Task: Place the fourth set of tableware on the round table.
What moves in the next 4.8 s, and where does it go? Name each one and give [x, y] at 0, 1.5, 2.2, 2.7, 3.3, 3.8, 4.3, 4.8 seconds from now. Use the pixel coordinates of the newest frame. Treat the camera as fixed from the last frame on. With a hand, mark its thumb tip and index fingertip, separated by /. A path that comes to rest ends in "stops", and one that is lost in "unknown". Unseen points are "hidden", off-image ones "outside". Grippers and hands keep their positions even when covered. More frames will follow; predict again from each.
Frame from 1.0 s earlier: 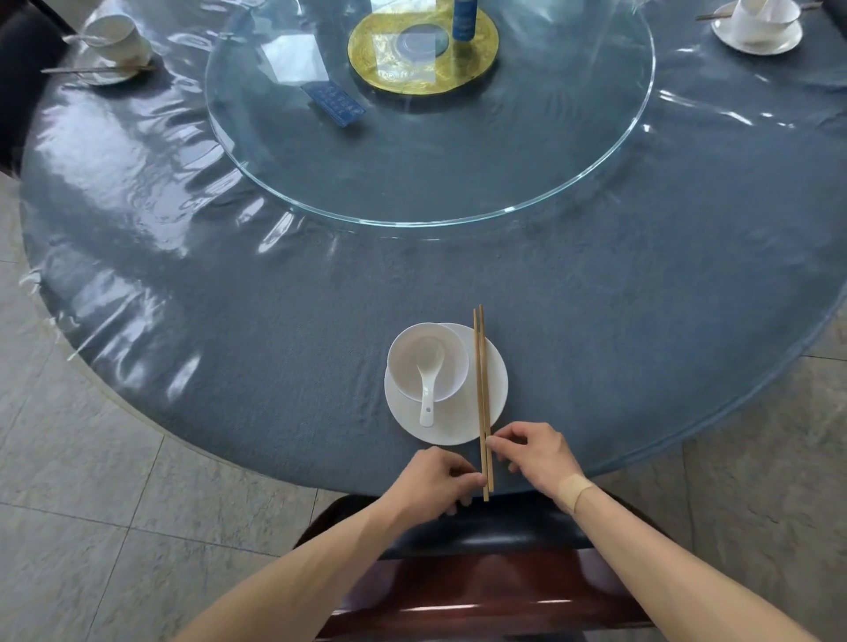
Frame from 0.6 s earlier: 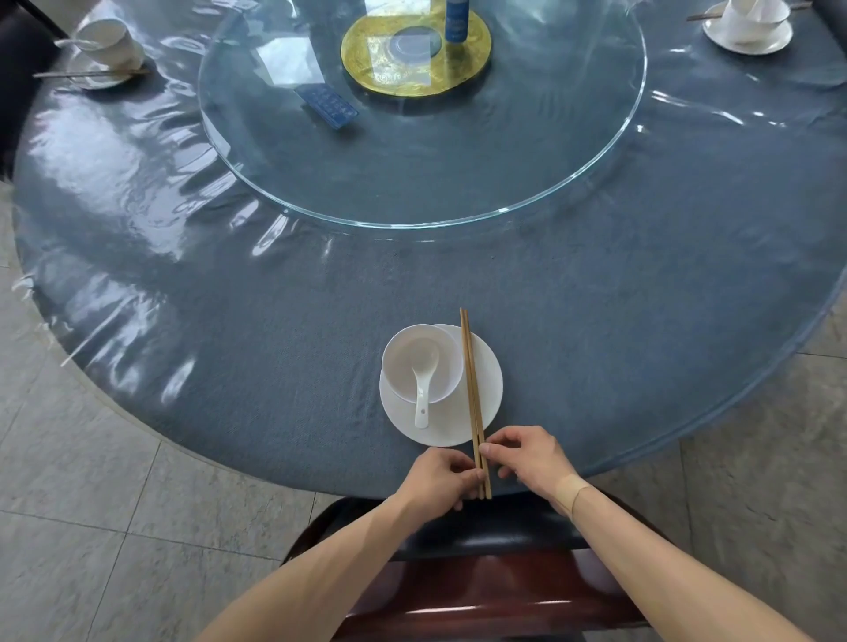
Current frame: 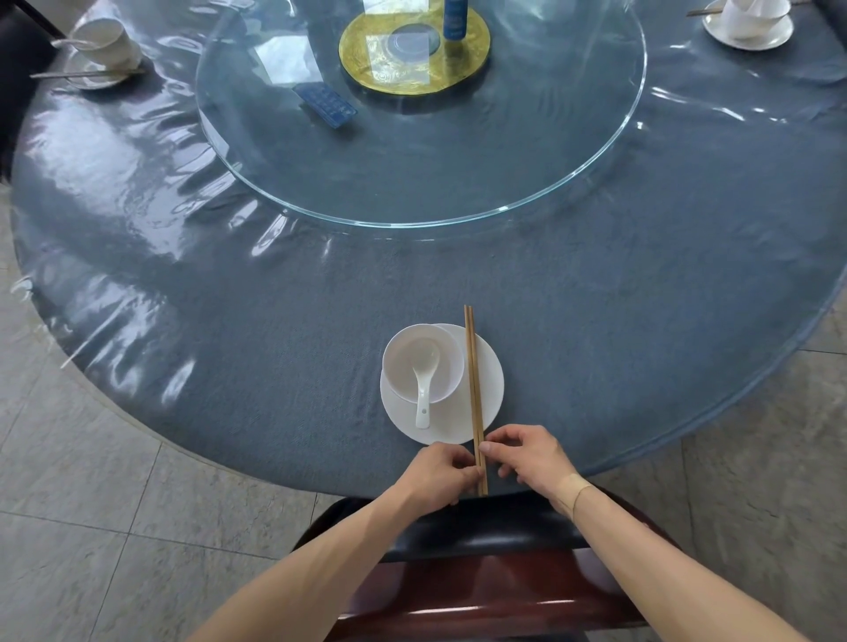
left hand: [480, 469]/[476, 481] [382, 403]/[387, 411] [426, 368]/[429, 371] [763, 446]/[756, 438] outside outside outside outside
right hand: [481, 445]/[483, 446] [499, 396]/[499, 372] [557, 403]/[554, 390] outside/[845, 484] outside outside outside outside

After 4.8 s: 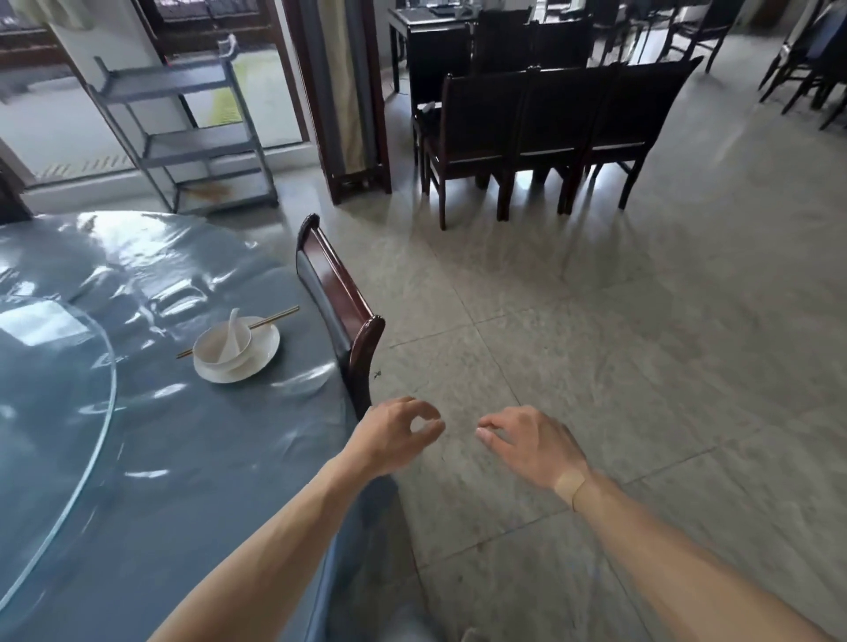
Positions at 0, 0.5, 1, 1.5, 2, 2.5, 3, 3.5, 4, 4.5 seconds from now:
left hand: [442, 417]/[439, 417] [438, 280]/[435, 283] [398, 227]/[396, 233] [340, 205]/[336, 213] [263, 275]/[265, 279] [247, 354]/[251, 357] [257, 367]/[232, 381] [259, 369]/[231, 377] [267, 364]/[240, 374] [271, 365]/[245, 375]
right hand: [479, 423]/[480, 420] [451, 284]/[454, 288] [412, 217]/[414, 224] [347, 190]/[345, 199] [264, 247]/[264, 257] [234, 298]/[227, 307] [236, 319]/[212, 329] [236, 320]/[212, 333] [241, 315]/[217, 329] [242, 314]/[216, 327]

